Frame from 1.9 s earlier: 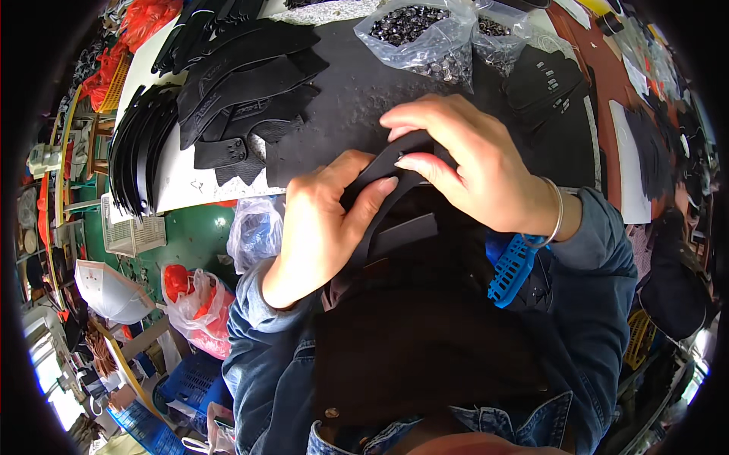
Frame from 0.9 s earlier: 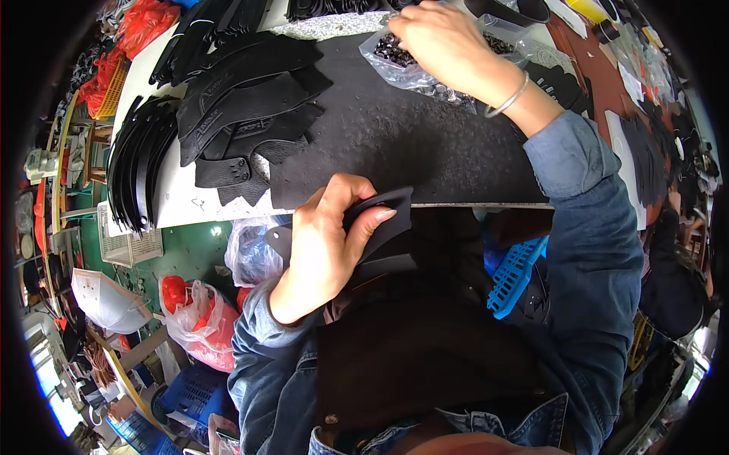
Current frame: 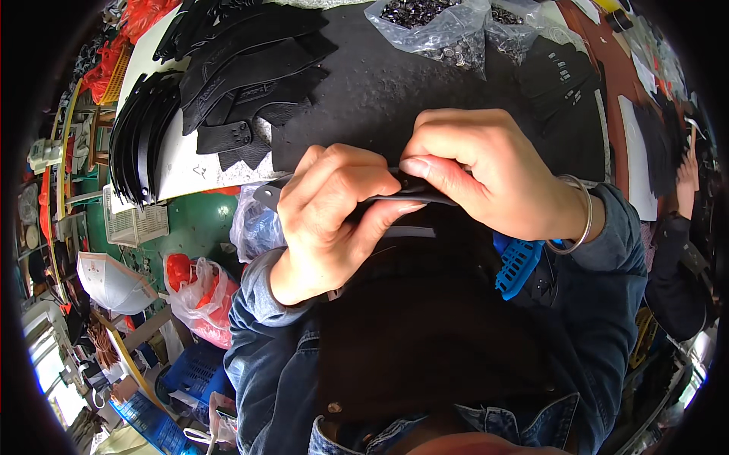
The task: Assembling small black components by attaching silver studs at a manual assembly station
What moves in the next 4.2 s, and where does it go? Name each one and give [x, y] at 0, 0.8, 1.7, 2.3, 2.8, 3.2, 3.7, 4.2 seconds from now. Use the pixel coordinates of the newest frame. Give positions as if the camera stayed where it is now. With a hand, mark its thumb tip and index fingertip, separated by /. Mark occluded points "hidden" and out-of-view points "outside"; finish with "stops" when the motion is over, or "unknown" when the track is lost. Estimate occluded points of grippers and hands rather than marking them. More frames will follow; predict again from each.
black leather sandal upper: [393, 196] [373, 183] hidden hidden hidden hidden hidden hidden
black leather sandal upper: [243, 67] [243, 67] [241, 74] [435, 93] [408, 110] [420, 116] [417, 121] [387, 142]
narrow black leather strap: hidden hidden hidden [564, 98] [407, 136] [427, 132] [427, 143] hidden
left hand: [414, 206]/[394, 183] [394, 196]/[370, 175] [216, 72]/[196, 63] [372, 132]/[361, 108] [337, 170]/[359, 135] [346, 178]/[366, 150] [356, 171]/[356, 159] [379, 141]/[376, 122]
right hand: [411, 172]/[420, 164] [382, 207]/[392, 167] [558, 103]/[553, 63] [570, 110]/[564, 96] [452, 120]/[437, 110] [488, 17]/[490, 13] [504, 1]/[499, 3] [421, 143]/[430, 139]

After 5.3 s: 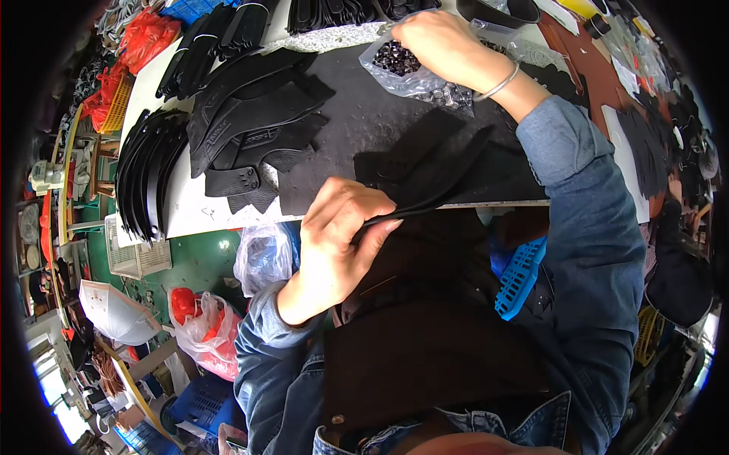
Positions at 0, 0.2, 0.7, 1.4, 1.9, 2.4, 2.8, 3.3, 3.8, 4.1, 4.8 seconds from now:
black leather sandal upper: [421, 180] [423, 180] [405, 206] [385, 232] [396, 218] [403, 216] [394, 197] [398, 200] [405, 217] [394, 213] [384, 230]
narrow black leather strap: [433, 201] [434, 202] [402, 218] [385, 235] hidden hidden hidden hidden hidden hidden hidden
left hand: [395, 220]/[388, 211] [398, 220]/[392, 211] [400, 220]/[390, 210] [404, 237]/[385, 224] [382, 207]/[369, 178] [390, 223]/[378, 218] [381, 198]/[371, 196] [391, 199]/[378, 198] [405, 227]/[372, 225] [384, 205]/[359, 193] [381, 224]/[365, 210]
right hand: [412, 38]/[406, 34] [412, 32]/[413, 33] [404, 180]/[401, 173] [395, 255]/[410, 222] [432, 207]/[443, 194] [473, 46]/[475, 43] [477, 37]/[480, 37] [420, 179]/[423, 171] [435, 197]/[458, 197] [391, 152]/[395, 135] [414, 46]/[403, 45]

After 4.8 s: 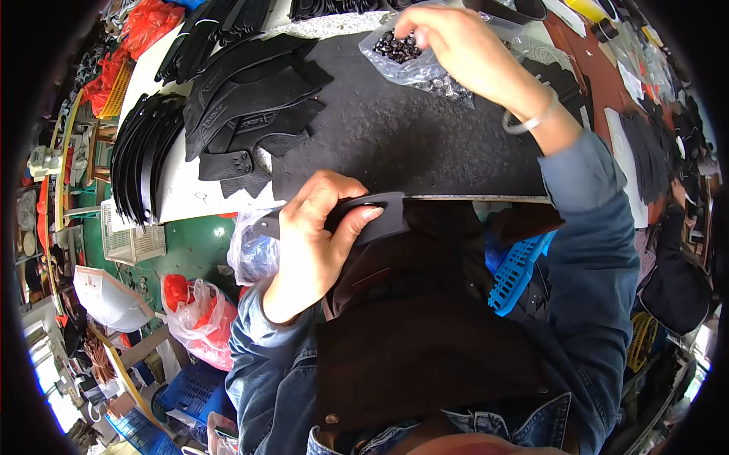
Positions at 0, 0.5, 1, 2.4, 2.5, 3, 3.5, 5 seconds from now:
black leather sandal upper: [378, 216] [402, 235] [396, 236] hidden hidden hidden hidden hidden
black leather sandal upper: [243, 96] [243, 96] [243, 96] [227, 71] [215, 53] [406, 130] [368, 138] [388, 180]
narrow black leather strap: hidden hidden hidden hidden hidden [531, 118] [379, 158] [397, 186]
left hand: [375, 210]/[360, 195] [414, 240]/[395, 223] [417, 243]/[395, 223] [197, 94]/[181, 85] [201, 89]/[185, 79] [356, 179]/[347, 140] [325, 192]/[343, 161] [362, 191]/[368, 170]
right hand: [417, 34]/[407, 33] [397, 208]/[409, 210] [406, 257]/[411, 219] [571, 107]/[573, 86] [579, 110]/[581, 98] [544, 100]/[537, 88] [430, 127]/[414, 117] [416, 219]/[415, 204]

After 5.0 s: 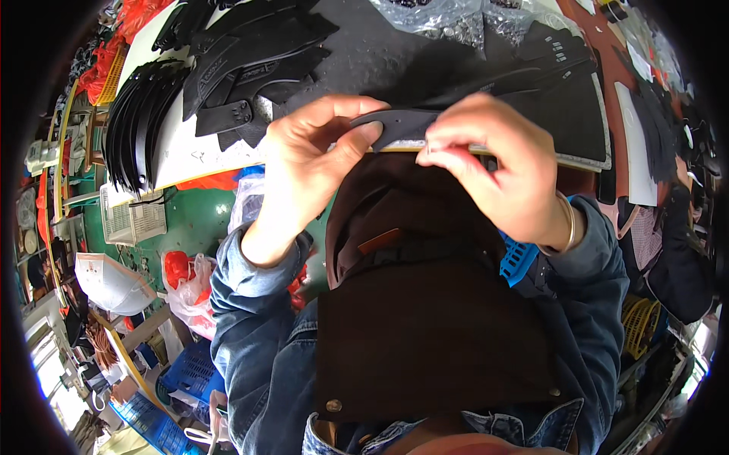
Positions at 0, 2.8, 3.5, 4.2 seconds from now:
black leather sandal upper: [399, 123] [390, 144] [380, 100] [412, 140]
narrow black leather strap: [410, 123] [390, 148] [390, 89] hidden
left hand: [371, 131]/[378, 108] [414, 149]/[398, 128] [320, 115]/[280, 64] [393, 138]/[381, 133]
right hand: [431, 158]/[432, 138] [406, 150]/[416, 119] [468, 120]/[481, 110] [486, 5]/outside

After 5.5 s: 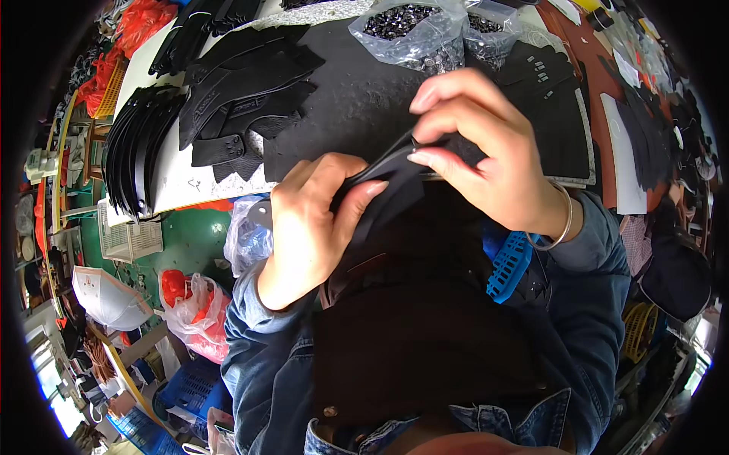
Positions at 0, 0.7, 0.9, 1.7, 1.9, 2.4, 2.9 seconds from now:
black leather sandal upper: [382, 176] [380, 186] [375, 195] [392, 200] [394, 207] [374, 204] hidden
small silver stud: [413, 148] [366, 170] [371, 174] hidden hidden hidden hidden
left hand: [381, 182]/[362, 174] [374, 176]/[362, 164] [377, 182]/[369, 157] [398, 203]/[380, 186] [405, 214]/[388, 196] [397, 213]/[375, 193] [99, 82]/[94, 81]
right hand: [422, 152]/[438, 142] [406, 17]/[413, 14] [405, 20]/[400, 14] [393, 179]/[399, 178] [392, 181]/[400, 181] [382, 227]/[393, 187] [389, 158]/[357, 81]

